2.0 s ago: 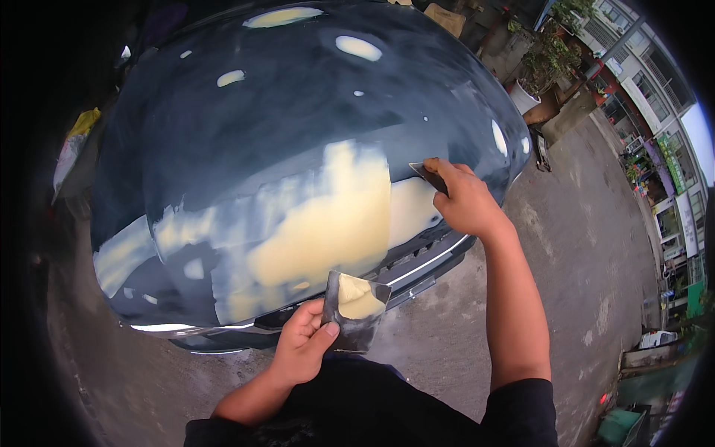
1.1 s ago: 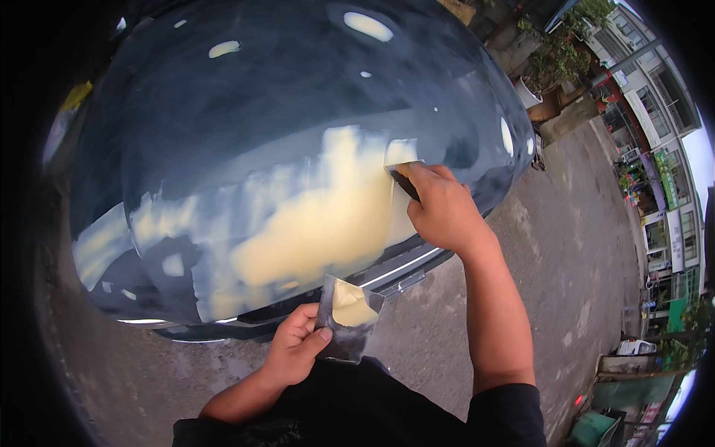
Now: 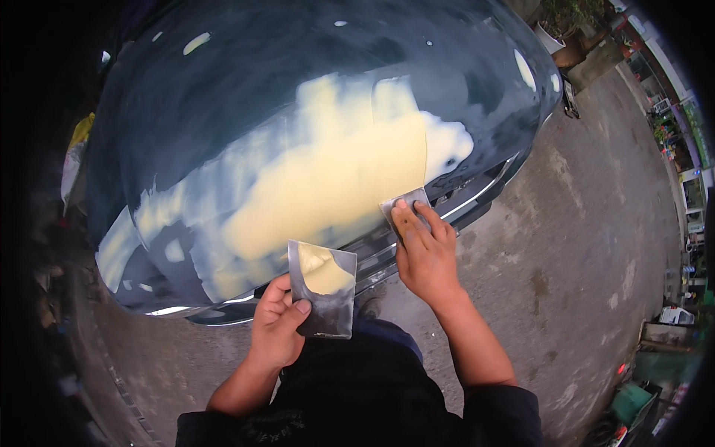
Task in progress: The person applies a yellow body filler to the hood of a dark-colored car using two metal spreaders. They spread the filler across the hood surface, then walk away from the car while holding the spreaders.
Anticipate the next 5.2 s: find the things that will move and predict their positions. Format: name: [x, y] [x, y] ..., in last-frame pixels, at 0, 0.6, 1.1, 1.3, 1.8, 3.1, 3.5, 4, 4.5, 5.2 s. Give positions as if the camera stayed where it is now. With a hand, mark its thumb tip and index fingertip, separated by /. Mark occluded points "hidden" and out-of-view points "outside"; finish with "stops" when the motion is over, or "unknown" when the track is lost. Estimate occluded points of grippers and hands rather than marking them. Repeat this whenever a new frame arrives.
large metal spreader with yellow filler: [324, 291] [319, 286] [304, 273] [297, 271] [296, 273] [297, 278] [297, 279] [295, 278] [296, 284] [295, 284]
small metal spreader: [407, 213] [409, 238] [383, 261] [445, 126] [387, 99] [412, 223] [405, 84] [388, 174] [386, 237] [436, 89]
left hand: [305, 304]/[306, 273] [303, 301]/[299, 269] [290, 293]/[280, 245] [283, 294]/[273, 248] [281, 292]/[276, 256] [282, 298]/[276, 261] [281, 299]/[274, 263] stops
right hand: [410, 241]/[400, 209] [408, 261]/[402, 236] [393, 290]/[380, 255] [450, 157]/[448, 111] [407, 124]/[388, 88] [409, 256]/[405, 221] [418, 107]/[414, 73] [398, 213]/[384, 165] [384, 258]/[375, 235] [441, 110]/[445, 77]

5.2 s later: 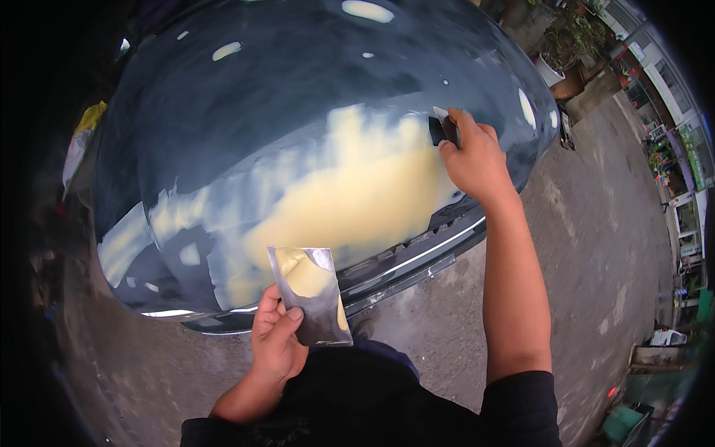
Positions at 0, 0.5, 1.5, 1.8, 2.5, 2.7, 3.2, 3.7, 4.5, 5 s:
large metal spreader with yellow filler: [311, 296] [303, 298] [310, 297] [304, 298] [306, 303] [307, 302] [309, 298] [310, 294] [336, 288] [359, 279]
small metal spreader: [447, 126] [395, 208] [439, 122] [402, 142] [377, 268] [377, 276] [450, 125] [420, 194] [403, 306] [429, 286]
left hand: [296, 312]/[292, 280] [288, 314]/[283, 282] [295, 312]/[291, 279] [289, 314]/[286, 283] [290, 318]/[284, 285] [291, 319]/[285, 284] [294, 315]/[290, 281] [295, 308]/[291, 276] [321, 302]/[316, 270] [350, 304]/[339, 266]
right hand: [451, 145]/[456, 115] [395, 243]/[393, 198] [448, 143]/[447, 113] [413, 165]/[406, 135] [374, 287]/[368, 265] [375, 296]/[370, 274] [455, 146]/[453, 116] [427, 227]/[418, 188] [399, 343]/[409, 300] [420, 328]/[424, 293]

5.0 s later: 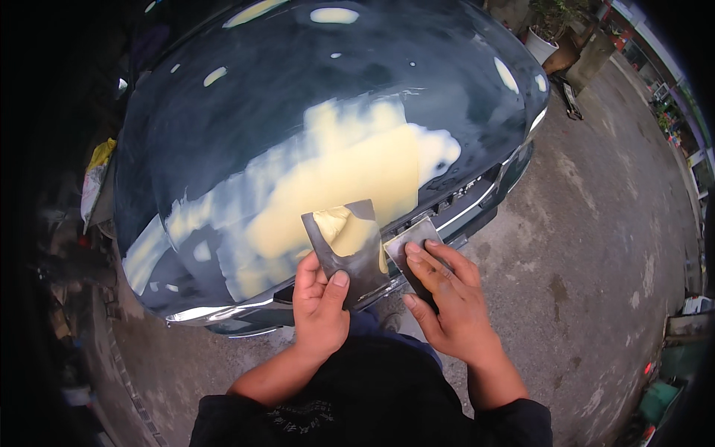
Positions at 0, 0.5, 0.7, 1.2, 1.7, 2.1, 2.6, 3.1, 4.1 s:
large metal spreader with yellow filler: [347, 253] [373, 254] [383, 230] [371, 257] [375, 268] [367, 265] [355, 269] [364, 268] [327, 252]
small metal spreader: [416, 254] [426, 255] [406, 248] [449, 120] [420, 125] [431, 160] [433, 199] [439, 223] [434, 95]
left hand: [341, 277]/[329, 243] [362, 280]/[355, 243] [370, 275]/[365, 236] [350, 284]/[351, 252] [360, 290]/[358, 259] [358, 286]/[350, 253] [346, 289]/[337, 257] [355, 283]/[344, 252] [320, 272]/[307, 235]
right hand: [413, 298]/[409, 259] [432, 300]/[423, 263] [415, 293]/[399, 258] [460, 136]/[448, 108] [437, 138]/[420, 118] [439, 187]/[426, 155] [435, 227]/[427, 199] [436, 260]/[432, 228] [444, 114]/[435, 89]

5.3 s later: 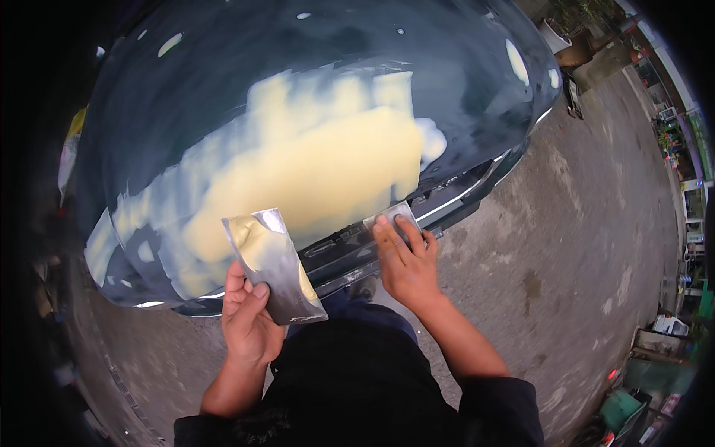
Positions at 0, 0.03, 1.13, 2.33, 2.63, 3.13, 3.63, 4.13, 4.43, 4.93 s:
large metal spreader with yellow filler: [274, 267] [276, 267] [285, 272] [298, 270] [309, 253] [301, 239] [316, 272] [315, 261] stops
small metal spreader: [392, 228] [393, 230] [405, 196] [379, 277] [385, 276] [409, 238] [432, 84] [431, 131] [433, 163] [428, 199]
left hand: [261, 289]/[252, 248] [262, 289]/[253, 248] [274, 292]/[266, 251] [288, 290]/[276, 246] [299, 280]/[277, 230] [298, 279]/[273, 236] [301, 296]/[288, 255] [302, 286]/[292, 244] stops
right hand: [388, 252]/[380, 226] [389, 254]/[381, 227] [401, 229]/[400, 190] [373, 318]/[377, 269] [386, 307]/[389, 265] [422, 274]/[412, 229] [450, 101]/[439, 75] [443, 160]/[428, 121] [436, 198]/[428, 157] [425, 229]/[421, 197]

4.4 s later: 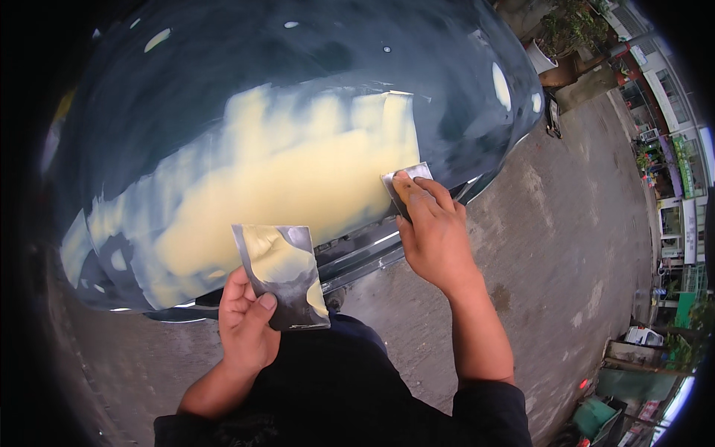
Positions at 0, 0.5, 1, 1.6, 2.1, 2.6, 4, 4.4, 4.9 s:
large metal spreader with yellow filler: [283, 277] [284, 280] [306, 277] [274, 287] [267, 283] [272, 285] [272, 285] [278, 288] [276, 290]
small metal spreader: [407, 187] [400, 220] [383, 294] [441, 119] [392, 135] [392, 208] [377, 235] [435, 204] [358, 252]
left hand: [269, 300]/[262, 256] [270, 301]/[262, 259] [292, 297]/[284, 254] [262, 311]/[250, 263] [255, 306]/[247, 261] [260, 308]/[253, 264] [259, 306]/[250, 258] [266, 310]/[258, 261] [262, 311]/[253, 261]
right hand: [407, 222]/[402, 180] [395, 249]/[393, 218] [374, 330]/[385, 292] [440, 143]/[444, 106] [399, 166]/[389, 126] [386, 241]/[384, 206] [368, 263]/[371, 233] [421, 223]/[442, 194] [356, 273]/[369, 239]

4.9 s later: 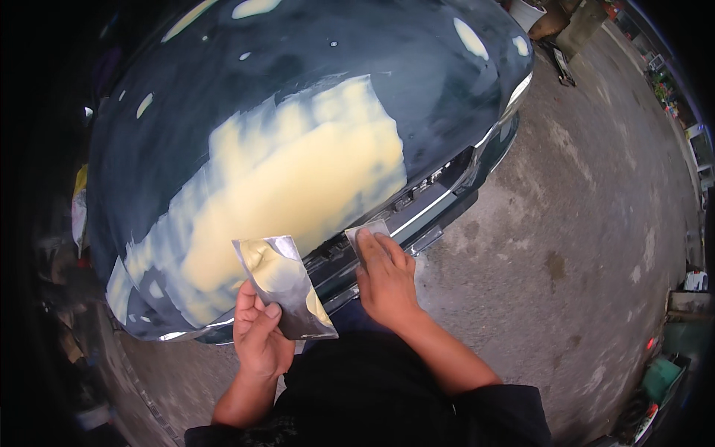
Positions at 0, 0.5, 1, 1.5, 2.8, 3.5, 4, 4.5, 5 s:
large metal spreader with yellow filler: [284, 288] [283, 290] [279, 295] [281, 289] [289, 271] [315, 247] [313, 267] [320, 283] [323, 276]
small metal spreader: [368, 241] [363, 236] [409, 196] [383, 258] [416, 232] [375, 252] [443, 153] [388, 83] [402, 125]
left hand: [272, 310]/[260, 266] [273, 310]/[261, 269] [270, 315]/[257, 276] [273, 309]/[264, 270] [283, 292]/[271, 252] [310, 279]/[290, 241] [303, 292]/[291, 255] [308, 305]/[300, 271] [310, 299]/[303, 265]
right hand: [371, 263]/[374, 226] [359, 266]/[362, 228] [400, 218]/[413, 184] [373, 290]/[378, 247] [404, 252]/[414, 222] [387, 301]/[366, 268] [451, 184]/[439, 140] [406, 94]/[387, 75] [422, 149]/[400, 119]

